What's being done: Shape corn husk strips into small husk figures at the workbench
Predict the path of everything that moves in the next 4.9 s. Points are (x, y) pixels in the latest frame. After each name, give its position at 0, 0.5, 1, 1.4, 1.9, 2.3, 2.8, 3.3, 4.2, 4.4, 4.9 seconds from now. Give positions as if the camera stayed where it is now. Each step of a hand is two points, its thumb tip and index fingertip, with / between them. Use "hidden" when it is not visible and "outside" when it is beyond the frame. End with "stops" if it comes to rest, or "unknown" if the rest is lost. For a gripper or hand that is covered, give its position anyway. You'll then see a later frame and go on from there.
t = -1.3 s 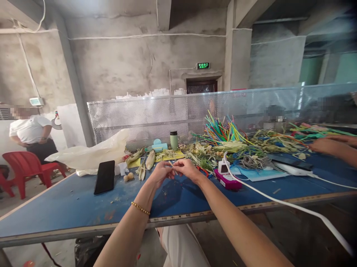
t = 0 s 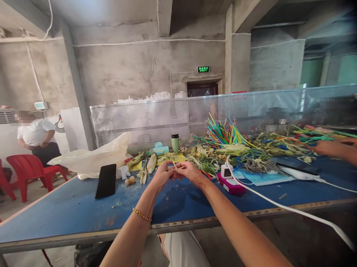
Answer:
left hand: (176, 171)/(174, 164) (176, 172)/(173, 165) (174, 172)/(174, 164) (175, 173)/(178, 173) (179, 171)/(176, 175) (180, 171)/(178, 174) (180, 170)/(176, 174) (177, 168)/(174, 171) (180, 170)/(176, 173) (176, 167)/(175, 169) (175, 165)/(172, 165)
right hand: (175, 171)/(174, 171) (176, 174)/(176, 172) (176, 172)/(176, 171) (174, 170)/(173, 171) (175, 167)/(175, 169) (175, 167)/(175, 169) (175, 166)/(175, 169) (175, 166)/(177, 170) (176, 165)/(178, 169) (177, 162)/(179, 166) (173, 170)/(175, 176)

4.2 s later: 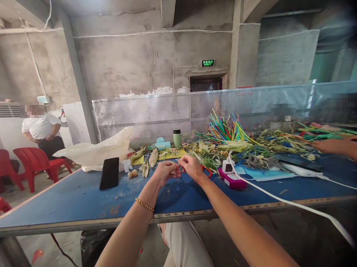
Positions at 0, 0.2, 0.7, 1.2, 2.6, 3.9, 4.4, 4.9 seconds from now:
left hand: (182, 164)/(178, 167) (179, 161)/(177, 163) (177, 159)/(174, 160) (177, 160)/(174, 159) (177, 161)/(174, 159) (179, 164)/(176, 166) stops
right hand: (178, 160)/(180, 164) (180, 156)/(181, 160) (175, 165)/(177, 171) (173, 166)/(176, 171) (181, 157)/(179, 160) (177, 165)/(175, 166) (177, 161)/(180, 165) (177, 161)/(179, 165)

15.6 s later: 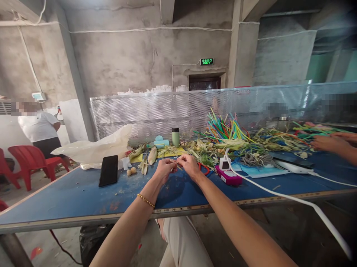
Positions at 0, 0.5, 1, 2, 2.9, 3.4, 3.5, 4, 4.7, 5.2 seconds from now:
left hand: (181, 163)/(176, 164) (181, 161)/(177, 163) (179, 161)/(177, 161) (179, 161)/(176, 164) (178, 163)/(177, 162) (175, 165)/(175, 159) (173, 166)/(173, 158) (172, 166)/(174, 156) (175, 163)/(177, 165) (176, 161)/(177, 162)

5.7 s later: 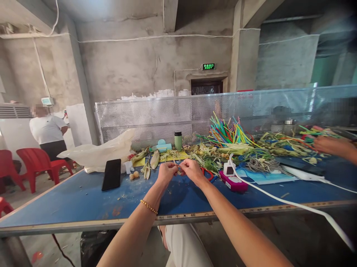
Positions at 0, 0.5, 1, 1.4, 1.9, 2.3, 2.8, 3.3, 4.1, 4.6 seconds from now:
left hand: (178, 168)/(179, 168) (179, 167)/(180, 169) (181, 168)/(179, 164) (182, 165)/(179, 168) (183, 168)/(181, 171) (179, 165)/(178, 167) (174, 167)/(172, 166) (175, 165)/(173, 165) (178, 161)/(178, 163) (184, 170)/(182, 176)

